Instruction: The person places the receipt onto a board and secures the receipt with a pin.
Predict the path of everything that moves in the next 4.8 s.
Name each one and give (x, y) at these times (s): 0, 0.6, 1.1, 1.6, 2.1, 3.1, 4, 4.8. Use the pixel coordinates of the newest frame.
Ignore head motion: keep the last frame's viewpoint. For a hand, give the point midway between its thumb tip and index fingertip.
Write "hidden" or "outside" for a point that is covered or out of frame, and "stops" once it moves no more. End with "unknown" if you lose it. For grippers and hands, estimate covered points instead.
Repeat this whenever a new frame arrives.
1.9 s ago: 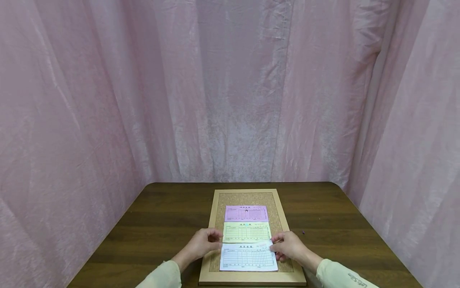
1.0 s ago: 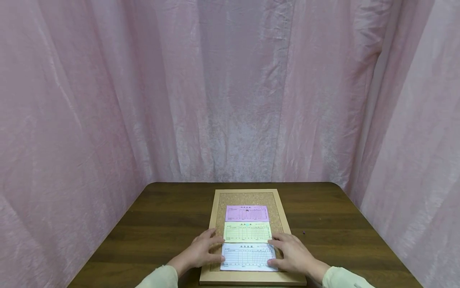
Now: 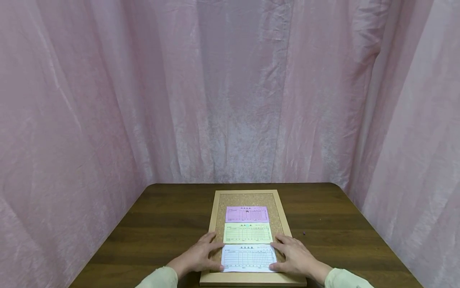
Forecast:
right hand: (268, 255) (270, 256) (277, 240) (292, 226) (301, 224) (301, 229) (300, 231) (300, 233)

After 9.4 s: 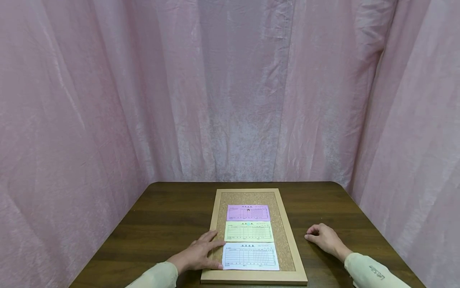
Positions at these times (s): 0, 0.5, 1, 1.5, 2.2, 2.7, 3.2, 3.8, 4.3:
purple push pin: (306, 235) (307, 232) (306, 232) (303, 228) (291, 224) (280, 226) (266, 231) (256, 238) (253, 241)
right hand: (303, 236) (304, 232) (303, 232) (300, 228) (289, 224) (278, 227) (264, 231) (253, 238) (249, 241)

